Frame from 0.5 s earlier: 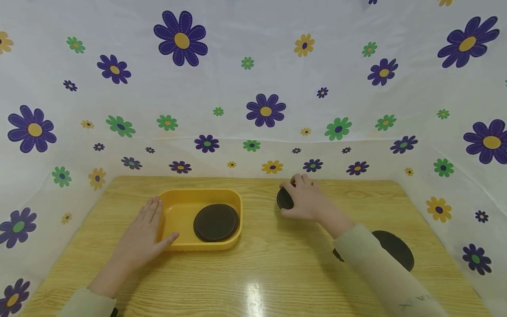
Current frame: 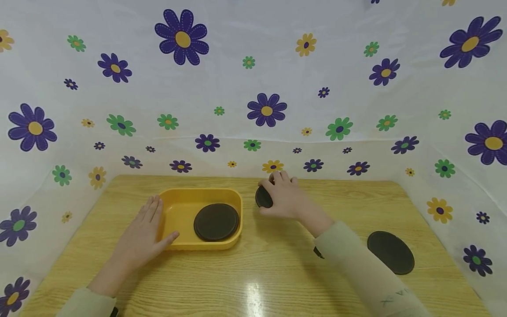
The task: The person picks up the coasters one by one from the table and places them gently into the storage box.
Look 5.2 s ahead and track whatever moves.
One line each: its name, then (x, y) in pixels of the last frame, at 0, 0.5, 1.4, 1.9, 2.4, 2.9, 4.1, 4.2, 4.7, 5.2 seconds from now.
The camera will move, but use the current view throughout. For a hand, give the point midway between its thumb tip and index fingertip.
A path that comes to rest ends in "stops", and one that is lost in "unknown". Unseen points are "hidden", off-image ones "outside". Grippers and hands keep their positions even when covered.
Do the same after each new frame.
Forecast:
round black coaster: (274, 195) (254, 199) (222, 212) (217, 218) stops
right hand: (261, 195) (242, 199) (211, 213) (205, 215) (206, 219) (206, 218) (255, 209) (262, 209) (287, 213) (308, 218)

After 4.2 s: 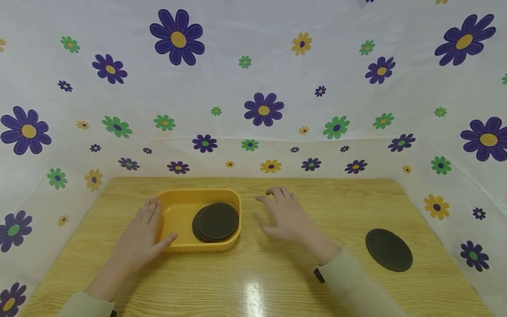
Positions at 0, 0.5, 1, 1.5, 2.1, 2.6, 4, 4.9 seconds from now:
round black coaster: (389, 250) (389, 250) (389, 250) (389, 250) (389, 250) (389, 249) (387, 247) (369, 231)
right hand: (260, 209) (285, 213) (306, 217) (326, 224) (351, 231) (363, 236) (370, 238) (353, 225)

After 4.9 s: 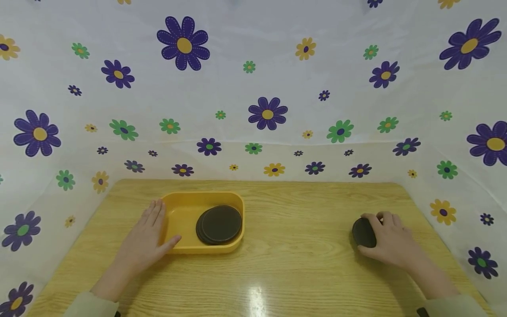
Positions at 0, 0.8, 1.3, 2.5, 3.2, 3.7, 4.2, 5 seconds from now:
round black coaster: (373, 235) (327, 211) (300, 204) (239, 203) (221, 216) (219, 222) stops
right hand: (357, 229) (315, 207) (289, 201) (231, 203) (210, 216) (209, 221) (209, 224) (213, 215)

